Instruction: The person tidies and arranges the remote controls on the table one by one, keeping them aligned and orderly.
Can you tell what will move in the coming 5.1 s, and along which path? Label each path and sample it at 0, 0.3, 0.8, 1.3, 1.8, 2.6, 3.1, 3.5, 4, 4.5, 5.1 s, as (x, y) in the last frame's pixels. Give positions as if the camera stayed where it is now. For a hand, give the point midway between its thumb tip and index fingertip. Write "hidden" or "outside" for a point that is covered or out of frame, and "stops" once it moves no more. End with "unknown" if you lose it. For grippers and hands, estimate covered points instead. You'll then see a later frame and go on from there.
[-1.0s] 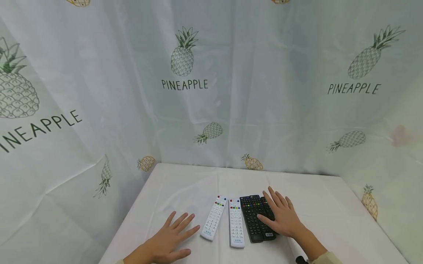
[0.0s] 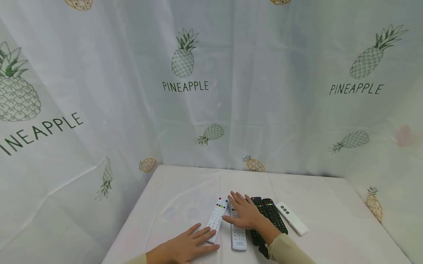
white remote with colored buttons: (215, 219) (215, 219) (212, 219) (205, 218) (198, 217) (187, 217) (183, 217) (179, 217) (175, 216) (173, 213) (172, 211)
left hand: (211, 263) (211, 263) outside (204, 263) (198, 263) (186, 261) (181, 260) (178, 260) (173, 259) (171, 251) (170, 249)
right hand: (227, 209) (220, 213) (214, 212) (203, 211) (196, 211) (187, 212) (183, 211) (179, 211) (176, 211) (173, 208) unknown

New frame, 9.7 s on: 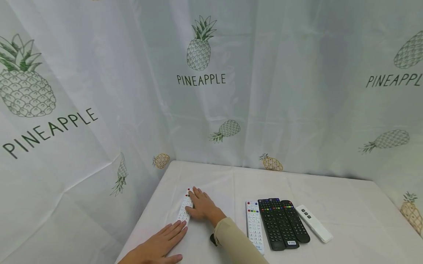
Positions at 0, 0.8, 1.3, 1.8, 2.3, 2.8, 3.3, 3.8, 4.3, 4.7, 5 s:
left hand: (184, 247) (183, 247) (185, 245) (186, 244) (191, 237) (195, 229) (206, 235) (227, 253) outside outside outside
right hand: (188, 202) (188, 202) (187, 202) (187, 200) (189, 200) (197, 202) (210, 206) (229, 209) (246, 213) (250, 214) (250, 214)

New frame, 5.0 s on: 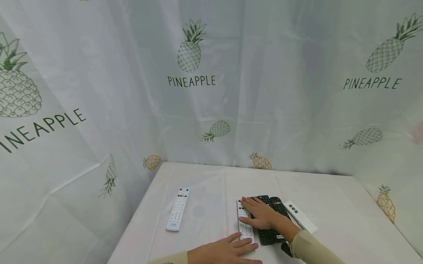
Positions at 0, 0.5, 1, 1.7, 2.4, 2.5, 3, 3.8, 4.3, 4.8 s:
white remote with colored buttons: (245, 224) (245, 224) (243, 224) (236, 222) (230, 220) (229, 220) (225, 220) (217, 217) (214, 216) (210, 216)
right hand: (242, 212) (242, 212) (240, 212) (233, 211) (226, 210) (225, 210) (220, 209) (211, 208) (207, 206) (204, 205)

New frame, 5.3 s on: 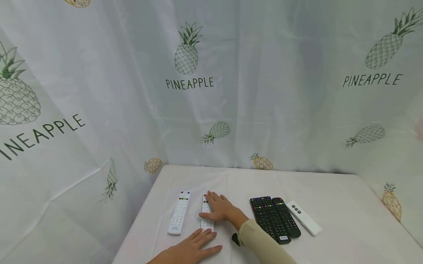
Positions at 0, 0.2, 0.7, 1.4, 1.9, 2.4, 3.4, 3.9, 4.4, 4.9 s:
white remote with colored buttons: (208, 218) (206, 217) (204, 216) (202, 215) (201, 214) stops
left hand: (217, 263) outside (212, 263) (210, 262) stops

